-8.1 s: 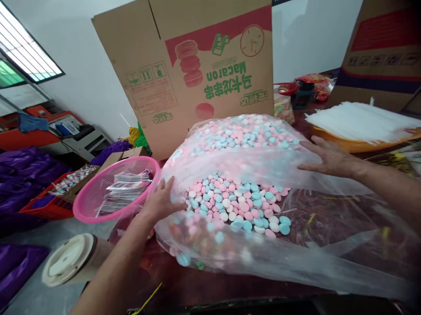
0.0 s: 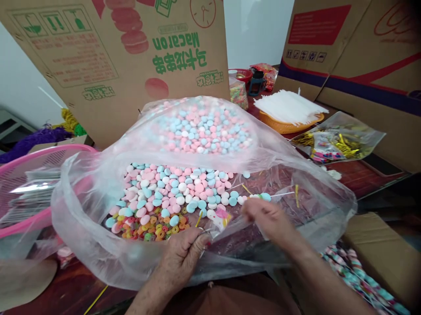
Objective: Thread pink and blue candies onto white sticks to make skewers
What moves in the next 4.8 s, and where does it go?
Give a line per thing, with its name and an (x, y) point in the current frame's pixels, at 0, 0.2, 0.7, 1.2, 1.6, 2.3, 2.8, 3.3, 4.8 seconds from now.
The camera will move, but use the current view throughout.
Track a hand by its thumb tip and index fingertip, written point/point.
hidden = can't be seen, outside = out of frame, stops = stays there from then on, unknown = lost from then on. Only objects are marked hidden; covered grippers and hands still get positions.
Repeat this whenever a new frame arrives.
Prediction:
candy skewer on a white stick: (258, 198) (256, 200) (252, 205) (220, 204) (242, 195) (241, 211) (245, 210) (254, 204) (200, 219)
clear printed candy wrapper: (222, 220) (204, 220) (210, 227) (208, 228) (199, 222) (202, 226) (206, 218) (207, 218) (171, 207)
left hand: (205, 239)/(203, 255) (188, 242)/(199, 240) (187, 246)/(198, 227) (194, 243)/(199, 225) (178, 240)/(187, 228) (179, 242)/(192, 226) (187, 228)/(193, 216) (182, 230)/(193, 215) (167, 185)/(182, 181)
right hand: (250, 204)/(250, 215) (276, 197)/(271, 199) (290, 212)/(271, 208) (218, 236)/(215, 234) (254, 217)/(247, 213) (283, 217)/(261, 213) (283, 227)/(262, 220) (292, 225)/(276, 212) (221, 241)/(221, 254)

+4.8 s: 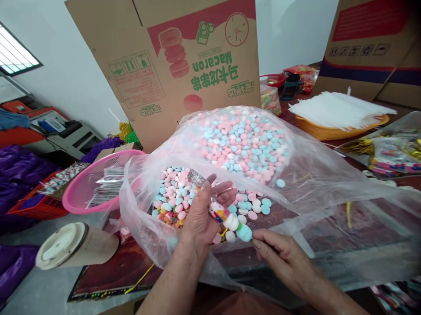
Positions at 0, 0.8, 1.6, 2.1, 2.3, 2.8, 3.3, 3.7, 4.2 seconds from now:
candy skewer on a white stick: (231, 221) (215, 218) (212, 222) (214, 209) (208, 208) (215, 212) (228, 226) (224, 254) hidden
clear printed candy wrapper: (212, 203) (199, 204) (195, 209) (208, 204) (202, 202) (211, 211) (226, 227) (221, 261) hidden
left hand: (210, 183)/(220, 182) (189, 183)/(202, 180) (189, 187)/(199, 184) (213, 194)/(222, 208) (213, 193)/(220, 208) (206, 235)/(206, 213) (231, 234)/(234, 234) (242, 246)/(242, 256) (243, 250)/(246, 255)
right hand: (256, 242)/(256, 255) (245, 243)/(244, 259) (242, 244)/(242, 260) (236, 229)/(231, 234) (235, 233)/(232, 243) (253, 230)/(256, 243) (253, 222)/(252, 227) (240, 227)/(241, 237) (255, 257)/(255, 261)

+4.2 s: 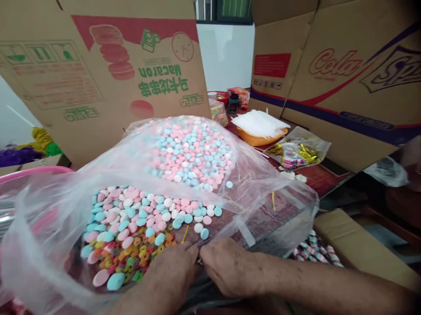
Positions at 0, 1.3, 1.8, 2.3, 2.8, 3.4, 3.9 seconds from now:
candy skewer on a white stick: hidden (198, 230) (195, 251) (176, 278) outside (185, 259) (190, 270)
clear printed candy wrapper: hidden (198, 230) (194, 257) (174, 289) outside (185, 262) (194, 261)
gold twist tie: (274, 200) hidden (190, 254) (171, 257) (166, 287) (172, 291) (176, 294)
left hand: (195, 264)/(200, 268) (204, 231)/(202, 228) (202, 235)/(204, 232) (183, 256)/(190, 249) (176, 287)/(186, 276) (183, 261)/(178, 247) (123, 254)/(180, 264)

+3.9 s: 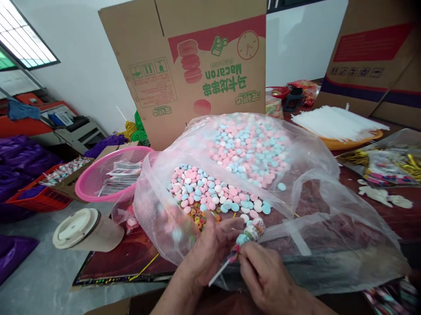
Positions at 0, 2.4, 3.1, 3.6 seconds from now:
left hand: (201, 206)/(241, 228) (230, 244)/(229, 236) (230, 224)/(229, 222) (205, 192)/(202, 184)
right hand: (252, 240)/(253, 253) (417, 260)/(393, 237) (257, 177)/(252, 172) (265, 185)/(266, 185)

